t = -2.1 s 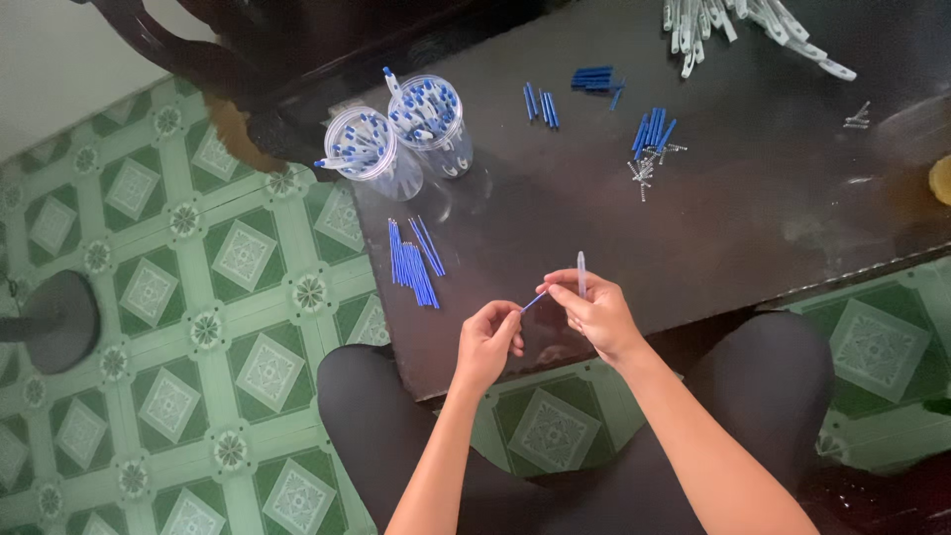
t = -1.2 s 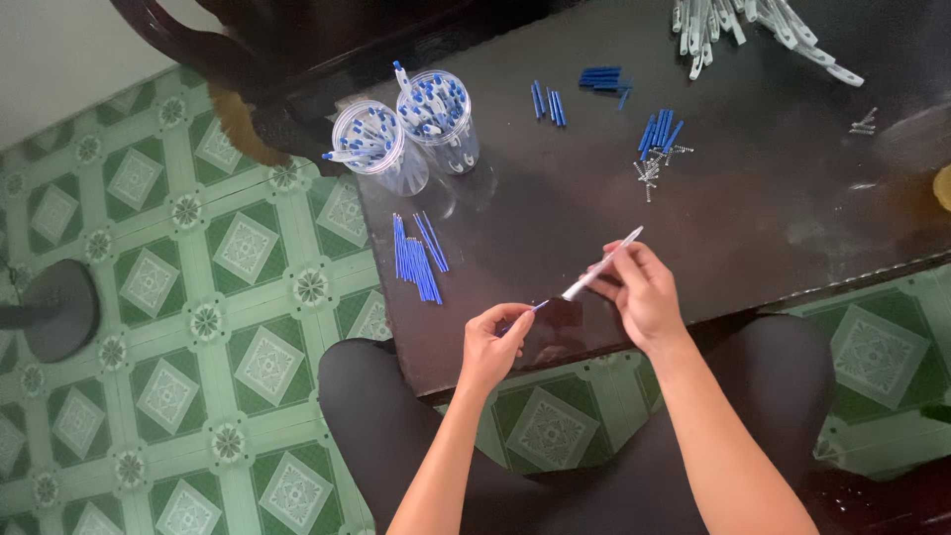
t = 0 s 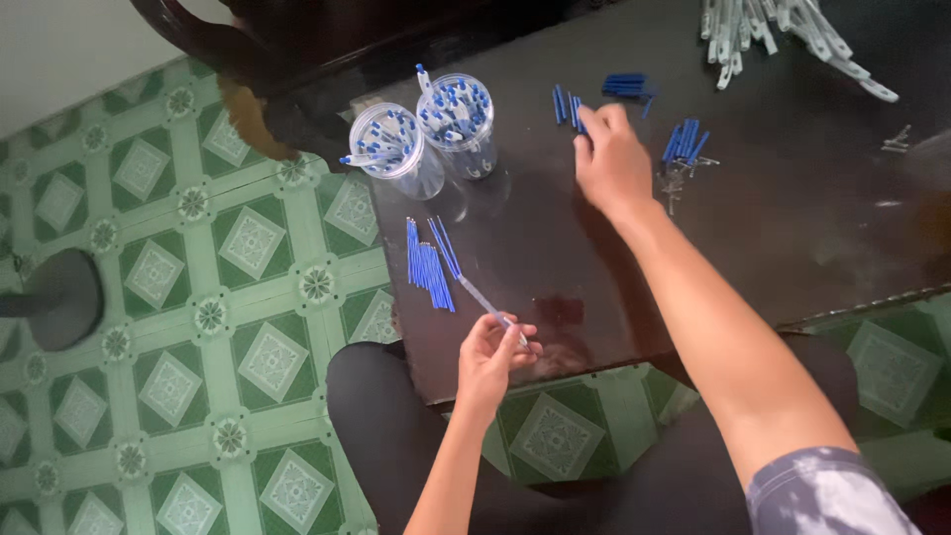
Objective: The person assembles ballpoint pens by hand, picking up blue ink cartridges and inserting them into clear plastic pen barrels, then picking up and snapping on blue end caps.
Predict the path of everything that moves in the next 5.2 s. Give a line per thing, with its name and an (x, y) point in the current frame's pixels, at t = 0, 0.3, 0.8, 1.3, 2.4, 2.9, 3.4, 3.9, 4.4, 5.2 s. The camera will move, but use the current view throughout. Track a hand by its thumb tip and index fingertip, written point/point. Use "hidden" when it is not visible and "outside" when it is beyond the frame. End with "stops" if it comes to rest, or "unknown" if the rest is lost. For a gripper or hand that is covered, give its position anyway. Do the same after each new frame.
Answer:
clear pen barrel: (492, 309) (474, 312) (466, 313) (464, 314) (469, 311) (474, 313) (508, 316) (468, 277) (377, 152) hidden
blue end cap: (580, 119) (576, 138) (573, 182) (549, 251) (541, 335) (534, 333) (551, 341) hidden hidden hidden
left hand: (514, 326)/(515, 318) (493, 323)/(495, 317) (487, 321)/(489, 315) (484, 321)/(484, 315) (490, 316)/(490, 310) (497, 314)/(497, 310) (534, 326)/(540, 322) (481, 292)/(492, 277) (329, 120)/(334, 136) (448, 295)/(446, 294)
right hand: (579, 142)/(580, 117) (583, 171)/(594, 156) (571, 207)/(585, 199) (549, 252)/(551, 249) (554, 340)/(545, 329) (546, 344)/(540, 333) (541, 345)/(553, 340) (540, 346)/(550, 337) (578, 309)/(572, 311) (808, 118)/(820, 113)

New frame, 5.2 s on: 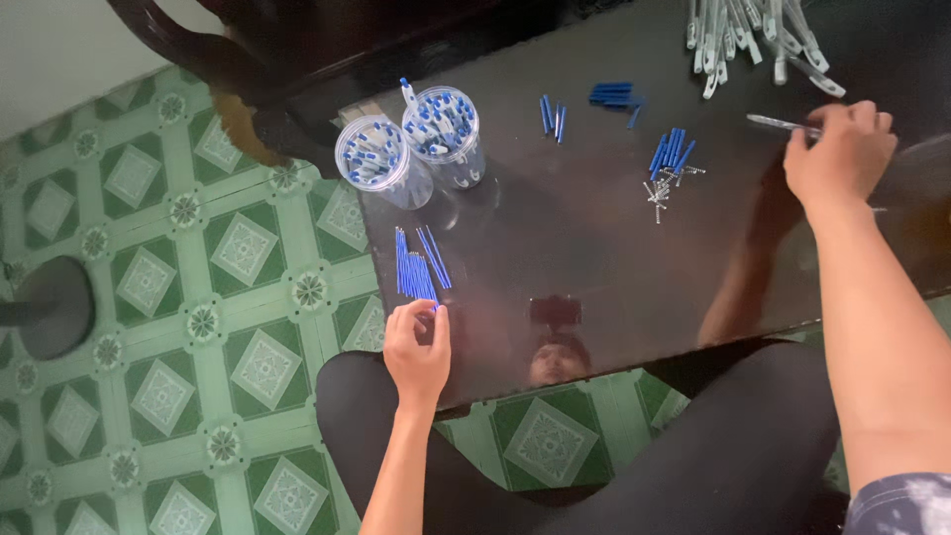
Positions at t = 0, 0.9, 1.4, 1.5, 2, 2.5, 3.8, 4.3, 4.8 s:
clear pen barrel: (791, 128) (609, 301) (643, 296) (681, 259) (636, 271) (590, 323) (592, 313) (557, 330) (460, 326)
blue ink cartridge: hidden (445, 235) (543, 358) (537, 364) (531, 352) (532, 360) (534, 362) (537, 366) (499, 353)
small metal spring: hidden hidden hidden hidden (596, 292) (553, 339) hidden hidden hidden
left hand: (438, 310)/(436, 309) (439, 251)/(436, 254) (533, 367)/(544, 368) (530, 373)/(539, 372) (525, 366)/(534, 361) (524, 371)/(534, 367) (527, 369)/(540, 357) (540, 376)/(537, 354) (488, 345)/(484, 330)
right hand: (799, 127)/(810, 122) (613, 307)/(593, 295) (627, 294)/(631, 293) (649, 265)/(647, 269) (599, 289)/(603, 288) (560, 336)/(555, 327) (599, 308)/(588, 293) (550, 330)/(548, 321) (551, 170)/(555, 141)

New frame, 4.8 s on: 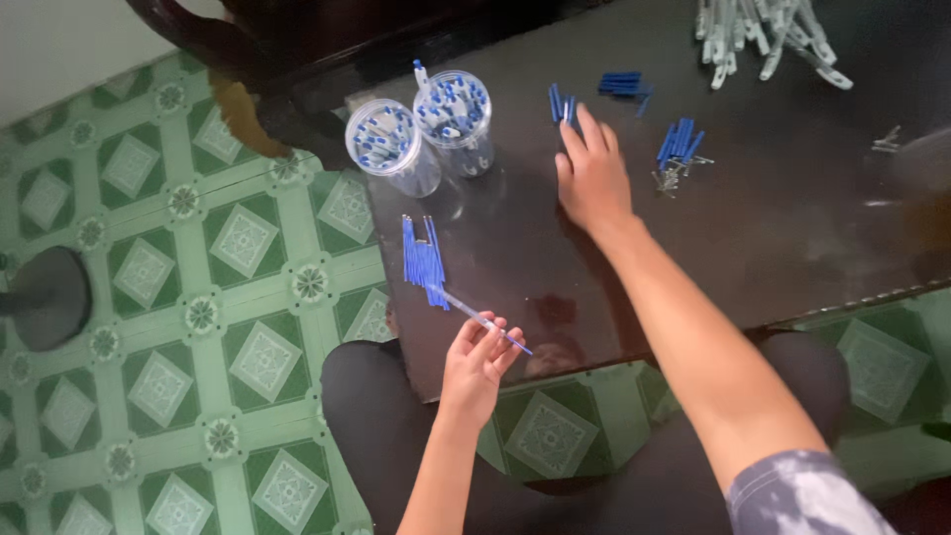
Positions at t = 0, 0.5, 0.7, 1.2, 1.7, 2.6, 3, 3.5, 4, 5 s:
clear pen barrel: (468, 311) (452, 309) (454, 304) (456, 302) (475, 308) (469, 301) (507, 318) (508, 320) (379, 156) hidden
blue end cap: (572, 111) (584, 267) (581, 278) (548, 348) (581, 347) (551, 343) (564, 350) (552, 345) hidden hidden
blue end cap: (565, 113) (575, 246) (573, 260) stops
left hand: (496, 329)/(492, 315) (482, 325)/(477, 310) (486, 320)/(480, 306) (489, 317)/(481, 302) (508, 324)/(502, 310) (507, 319)/(499, 304) (549, 335)/(538, 322) (550, 337)/(541, 325) (347, 129)/(368, 143) (416, 143)/(387, 110)
right hand: (561, 157)/(565, 128) (580, 269)/(586, 271) (589, 291)/(588, 283) (562, 356)/(549, 350) (569, 346)/(573, 348) (557, 348)/(554, 351) (558, 348)/(556, 345) (560, 353)/(556, 349) (563, 345)/(558, 344) (766, 84)/(776, 89)

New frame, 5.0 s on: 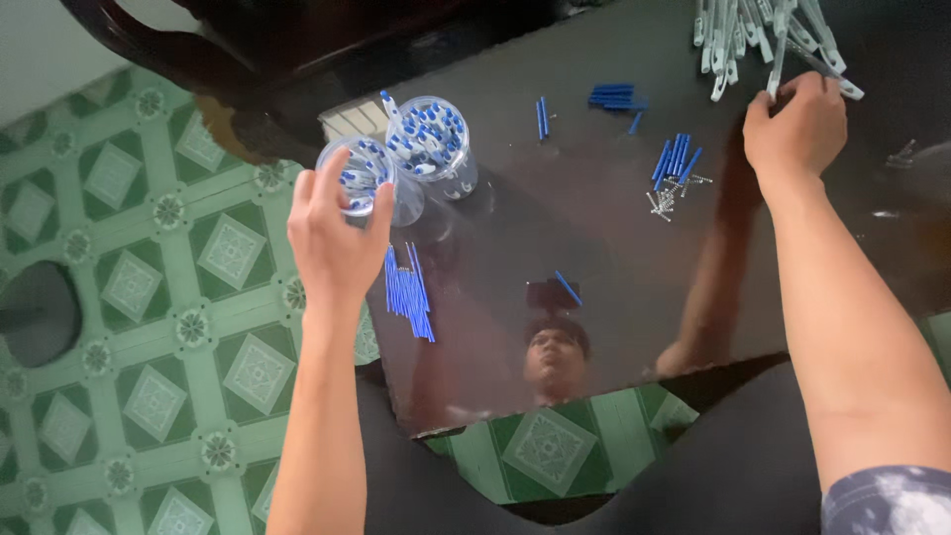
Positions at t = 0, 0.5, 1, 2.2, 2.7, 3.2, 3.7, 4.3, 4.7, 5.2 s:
bunch of clear pen barrels: (761, 37) (784, 30) (820, 38) (775, 162) stops
clear pen barrel: hidden hidden hidden (626, 351) (573, 359) (609, 356) (715, 218) (672, 226) (652, 291) (649, 300)
blue ink cartridge: hidden hidden hidden hidden hidden (418, 273) (492, 333) (502, 361) stops
left hand: (383, 186)/(349, 152) (564, 420)/(558, 416) (547, 414)/(547, 405) (425, 318)/(423, 326) (438, 278)/(434, 275) (407, 280)/(406, 281) (493, 317)/(498, 324) (500, 363)/(506, 355) (509, 367)/(511, 354) (506, 370)/(510, 357)
right hand: (770, 94)/(781, 100) outside outside (631, 376)/(621, 358) (586, 389)/(574, 361) (600, 381)/(595, 364) (698, 241)/(687, 223) (658, 240)/(668, 243) (621, 304)/(612, 285) (616, 313)/(613, 286)

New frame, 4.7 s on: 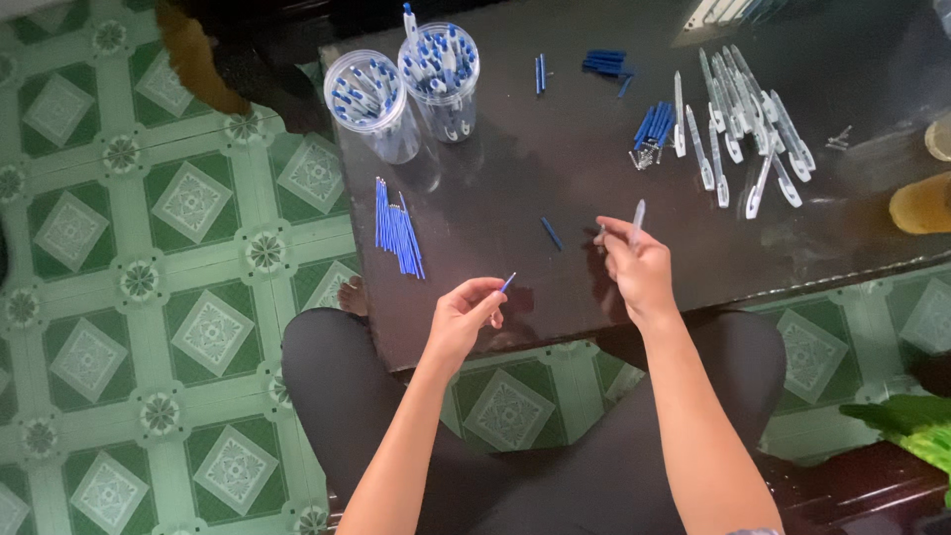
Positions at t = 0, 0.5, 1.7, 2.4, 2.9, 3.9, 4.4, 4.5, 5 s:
blue end cap: (551, 233) (551, 233) (551, 233) (551, 233) (551, 233) (510, 298) stops
clear pen barrel: (636, 227) (632, 233) (566, 279) (569, 266) (526, 282) (425, 269) (423, 269) (426, 268) (466, 279)
blue ink cartridge: (499, 293) (495, 294) (507, 305) (513, 307) (519, 341) (472, 288) (474, 289) (474, 289) hidden
small metal spring: hidden (596, 238) (526, 299) hidden hidden hidden hidden hidden hidden
left hand: (500, 295)/(501, 284) (496, 297)/(499, 287) (512, 310)/(513, 298) (517, 314)/(518, 302) (531, 328)/(523, 295) (450, 277)/(442, 263) (450, 276)/(443, 264) (452, 276)/(444, 263) (497, 292)/(489, 280)
right hand: (608, 238)/(600, 223) (603, 246)/(601, 221) (531, 298)/(530, 289) (574, 267)/(568, 253) (516, 294)/(524, 287) (519, 303)/(517, 302) (521, 306)/(520, 304) (520, 307)/(520, 305) (507, 312)/(507, 310)

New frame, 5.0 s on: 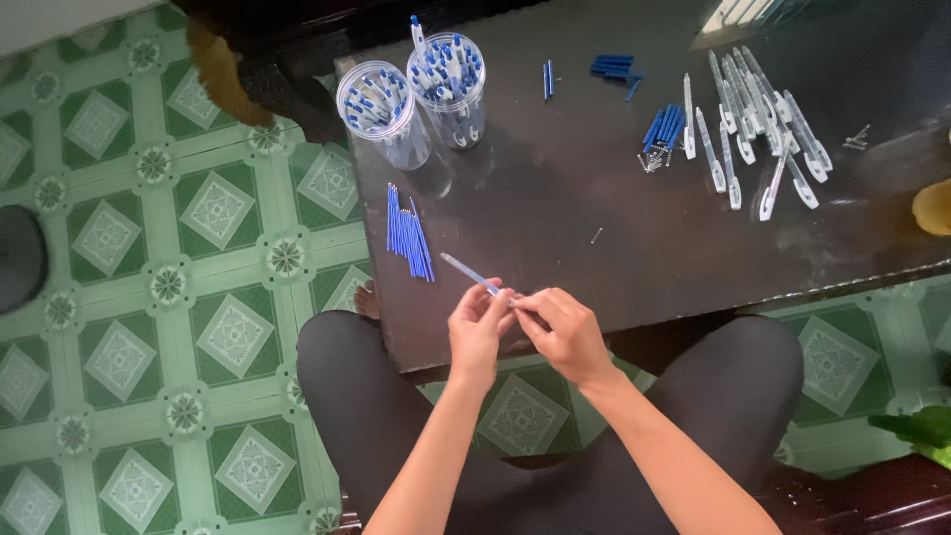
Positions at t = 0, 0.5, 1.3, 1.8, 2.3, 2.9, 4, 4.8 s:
clear pen barrel: (477, 278) (484, 280) (393, 87) stops
small metal spring: (596, 235) (596, 235) (596, 235) (596, 235) (596, 235) (587, 240) (531, 285) hidden
clear pen barrel: (710, 149) (710, 149) (710, 149) (711, 151) (789, 219) (611, 239) (585, 285) (579, 266)
blue ink cartridge: hidden hidden hidden hidden (414, 201) (447, 184) (520, 297) (513, 318)
left hand: (506, 291)/(499, 279) (505, 291)/(501, 279) (345, 120)/(356, 117) (435, 243)/(424, 254) (413, 202)/(410, 207) (453, 193)/(440, 199) (524, 295)/(527, 289) (510, 323)/(522, 316)
right hand: (516, 309)/(515, 307) (519, 311)/(519, 312) (688, 199)/(687, 190) (728, 174)/(728, 176) (782, 243)/(782, 233) (588, 243)/(601, 232) (537, 284)/(538, 276) (591, 259)/(584, 247)

